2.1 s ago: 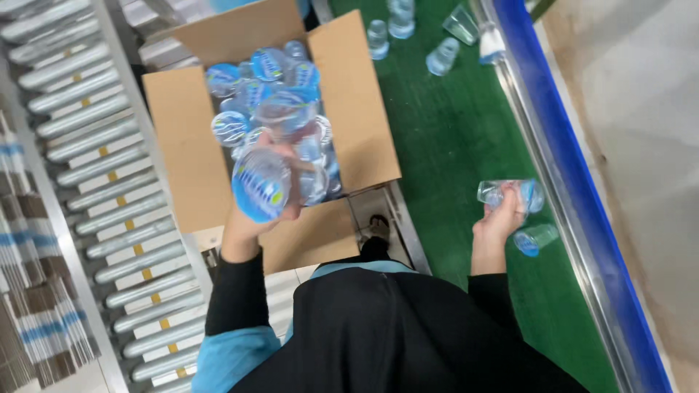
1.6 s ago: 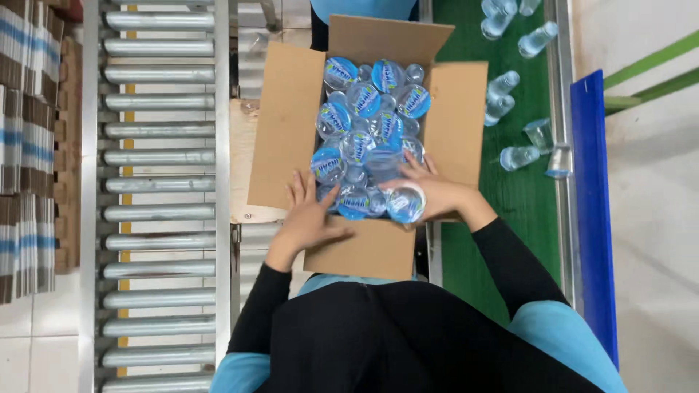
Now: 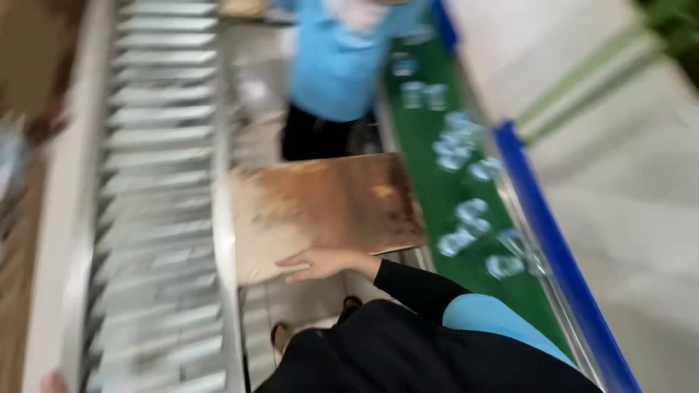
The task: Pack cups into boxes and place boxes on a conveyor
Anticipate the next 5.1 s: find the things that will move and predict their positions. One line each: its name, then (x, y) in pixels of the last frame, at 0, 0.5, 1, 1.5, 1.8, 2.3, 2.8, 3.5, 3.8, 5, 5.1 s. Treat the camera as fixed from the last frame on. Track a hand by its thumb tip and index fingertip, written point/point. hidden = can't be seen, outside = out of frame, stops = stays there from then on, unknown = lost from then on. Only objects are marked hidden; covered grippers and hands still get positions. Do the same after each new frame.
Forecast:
cardboard box: hidden hidden (430, 88) (412, 148) (379, 172) (415, 188) (348, 182) (345, 192) (333, 205) (335, 161) (335, 161)
bunch of sealed water cups: hidden hidden hidden hidden hidden hidden hidden hidden hidden (463, 269) (481, 256)
bunch of sealed water cups: hidden hidden hidden hidden hidden hidden hidden hidden hidden (477, 348) (489, 356)
right hand: (298, 283)/(287, 268) outside (659, 150)/(563, 154) (446, 140)/(435, 118) (389, 158)/(382, 148) (466, 137)/(445, 105) (408, 155)/(427, 133) (397, 190)/(403, 164) (368, 214)/(388, 175) (482, 354)/(487, 349) (496, 359)/(494, 355)

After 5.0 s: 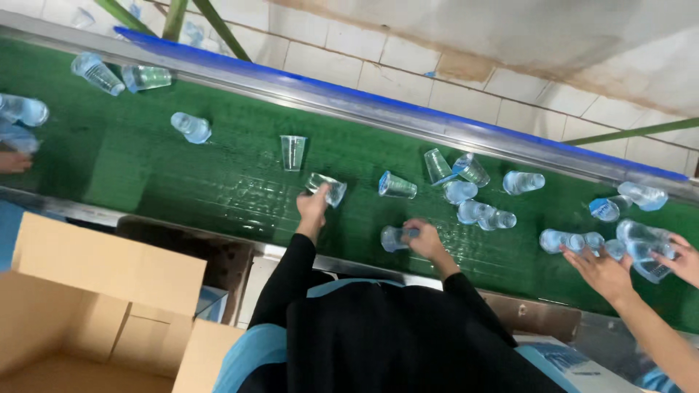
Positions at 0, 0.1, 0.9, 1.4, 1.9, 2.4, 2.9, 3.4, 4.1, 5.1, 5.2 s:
bunch of sealed water cups: (325, 189) (320, 166) (134, 275) (88, 333) (97, 330) (78, 345) stops
bunch of sealed water cups: (395, 238) (407, 234) (208, 225) (93, 358) (108, 318) (108, 318) (108, 318) (108, 318) (108, 318) hidden hidden
bunch of sealed water cups: hidden hidden hidden hidden hidden hidden (230, 130) (104, 209) (96, 390) (109, 382) (109, 382)
bunch of sealed water cups: hidden hidden hidden (222, 222) (222, 222) (342, 176) (359, 179) (331, 141) (159, 355) (153, 350) (153, 350)
left hand: (327, 179)/(313, 187) (308, 160)/(312, 169) (135, 286)/(102, 287) (56, 350)/(38, 369) (86, 325)/(57, 330) (293, 149)/(293, 135) (254, 121)/(244, 133) (151, 206)/(133, 205) (136, 356)/(112, 361) (249, 214)/(238, 202) (249, 220)/(235, 208)
right hand: (403, 237)/(402, 226) (413, 228)/(410, 223) (206, 225)/(193, 200) (58, 373)/(103, 337) (148, 322)/(128, 316) (345, 178)/(344, 164) (369, 171)/(365, 162) (331, 125)/(330, 135) (165, 349)/(148, 352) (302, 200)/(296, 173) (291, 198)/(283, 175)

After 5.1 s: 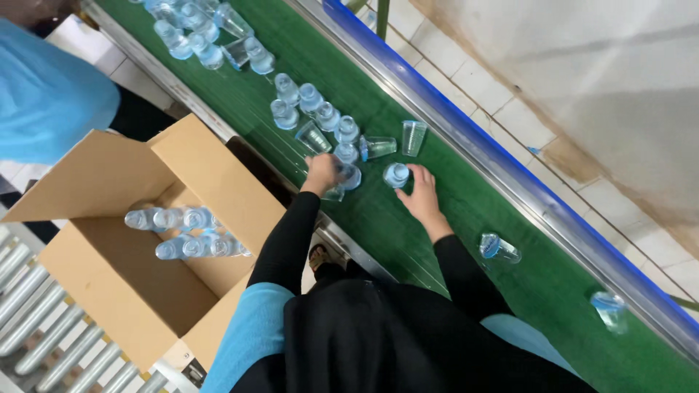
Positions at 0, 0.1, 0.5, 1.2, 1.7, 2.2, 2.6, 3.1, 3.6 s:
bunch of sealed water cups: (344, 175) (347, 180) (205, 252) (210, 278) (225, 276) stops
bunch of sealed water cups: (396, 175) (395, 180) (373, 179) (88, 160) (187, 198) (177, 191) (177, 191) (177, 191) hidden
bunch of sealed water cups: hidden hidden hidden hidden hidden hidden (395, 185) (328, 181) (154, 211)
bunch of sealed water cups: hidden hidden hidden hidden hidden (407, 194) (408, 245) (394, 227) (126, 192)
left hand: (347, 180)/(342, 166) (350, 185)/(343, 170) (213, 266)/(193, 246) (237, 271)/(225, 255) (303, 250)/(298, 235) (361, 174)/(349, 163) (396, 176)/(392, 185) (347, 196)/(315, 180) (207, 215)/(175, 209)
right hand: (399, 192)/(408, 167) (389, 185)/(394, 163) (360, 180)/(365, 163) (67, 162)/(26, 134) (190, 198)/(176, 188) (404, 203)/(408, 183) (407, 268)/(416, 256) (399, 251)/(398, 232) (178, 234)/(134, 190)

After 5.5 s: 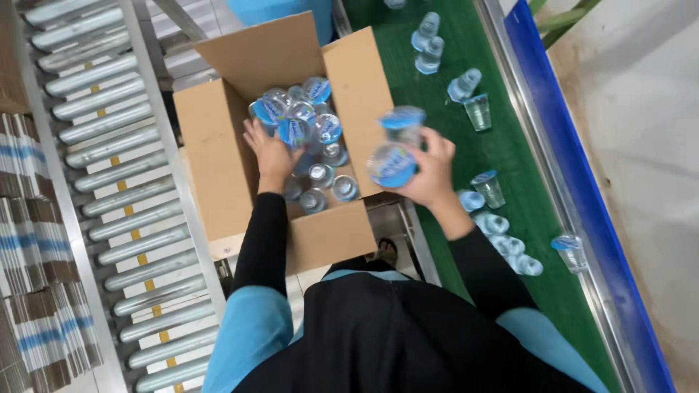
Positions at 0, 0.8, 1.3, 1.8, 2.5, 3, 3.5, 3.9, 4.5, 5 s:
bunch of sealed water cups: (396, 147) (329, 153) hidden hidden hidden hidden hidden hidden hidden hidden
bunch of sealed water cups: (477, 111) (477, 111) (477, 111) (682, 222) (614, 208) (202, 203) (251, 206) hidden hidden hidden
bunch of sealed water cups: (488, 188) (488, 188) (554, 252) (695, 336) (535, 276) (149, 286) hidden hidden hidden hidden
bunch of sealed water cups: hidden hidden hidden hidden hidden (430, 268) (430, 268) (430, 268) (593, 316) (566, 308)
left hand: (310, 145)/(284, 117) (310, 155)/(301, 144) (492, 188)/(490, 167) (525, 220)/(529, 217) (482, 227)/(489, 206) (218, 234)/(221, 195) (306, 204)/(301, 177) (319, 211)/(331, 143) (315, 186)/(311, 177) (420, 166)/(423, 151)
right hand: (379, 185)/(403, 149) (341, 198)/(348, 177) (510, 264)/(521, 253) (568, 315)/(578, 315) (484, 300)/(495, 283) (281, 241)/(281, 194) (319, 242)/(337, 223) (366, 255)/(372, 214) (547, 304)/(570, 293) (515, 302)/(529, 281)

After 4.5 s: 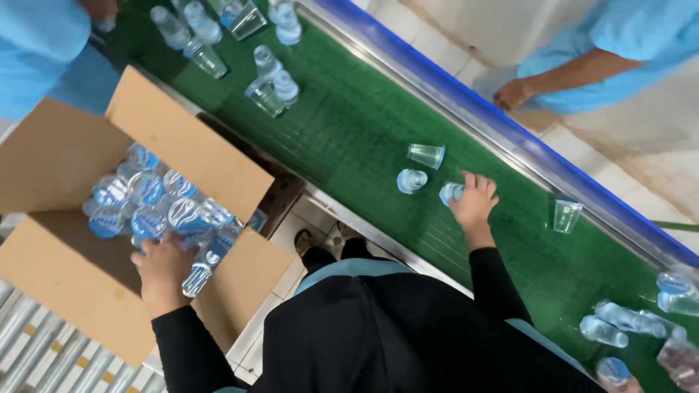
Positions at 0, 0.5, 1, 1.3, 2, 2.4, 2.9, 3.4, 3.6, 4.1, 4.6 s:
bunch of sealed water cups: (452, 194) (437, 200) (439, 204) (434, 202) (105, 168) (105, 185) (116, 166) stops
bunch of sealed water cups: (272, 84) (272, 84) (318, 116) (344, 134) (75, 266) (85, 213) (110, 198) (93, 202) stops
bunch of sealed water cups: hidden hidden hidden hidden hidden (115, 220) (115, 220) (115, 220) (398, 155) (379, 158) (96, 262)
bunch of sealed water cups: hidden hidden hidden hidden hidden hidden hidden (392, 190) (414, 223) (416, 192) (211, 218)
left hand: (183, 247)/(175, 241) (229, 175)/(217, 163) (330, 139)/(325, 132) (363, 146)/(353, 137) (90, 257)/(75, 265) (120, 206)/(95, 204) (149, 209)/(118, 192) (357, 190)/(345, 160) (374, 185)/(376, 163) (372, 193)/(371, 168) (136, 244)/(109, 251)
right hand: (446, 199)/(455, 177) (424, 215)/(424, 190) (438, 221)/(437, 200) (434, 216)/(430, 195) (137, 161)/(119, 121) (100, 178)/(85, 152) (138, 218)/(116, 183) (391, 207)/(408, 185) (419, 224)/(421, 211) (413, 188)/(421, 175) (209, 215)/(188, 172)

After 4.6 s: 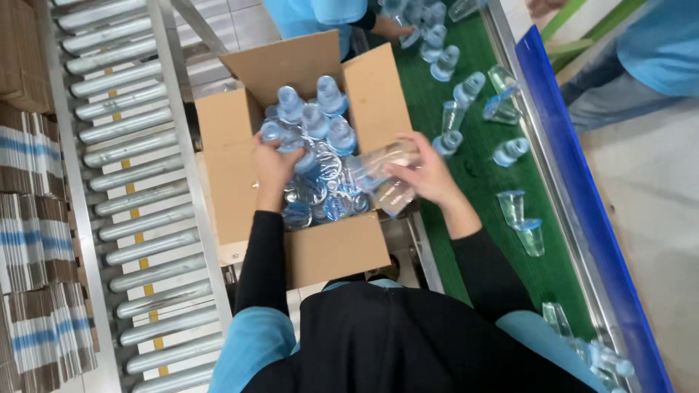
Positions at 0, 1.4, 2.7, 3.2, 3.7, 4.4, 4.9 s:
bunch of sealed water cups: (286, 144) (283, 125) hidden hidden hidden hidden hidden
bunch of sealed water cups: hidden (501, 178) (292, 230) (347, 215) hidden hidden hidden
bunch of sealed water cups: hidden (526, 251) (336, 210) hidden hidden hidden hidden
bunch of sealed water cups: hidden hidden hidden hidden (532, 233) (501, 223) (316, 59)
bunch of sealed water cups: hidden hidden hidden hidden (547, 303) (575, 279) (600, 223)
left hand: (304, 151)/(283, 142) (493, 195)/(497, 185) (303, 242)/(304, 214) (432, 233)/(440, 203) (517, 239)/(543, 222) (521, 232)/(502, 219) (349, 81)/(293, 62)
right hand: (387, 171)/(398, 134) (528, 250)/(541, 238) (336, 220)/(328, 188) (490, 221)/(521, 212) (532, 295)/(544, 299) (591, 272)/(564, 272) (587, 209)/(606, 212)

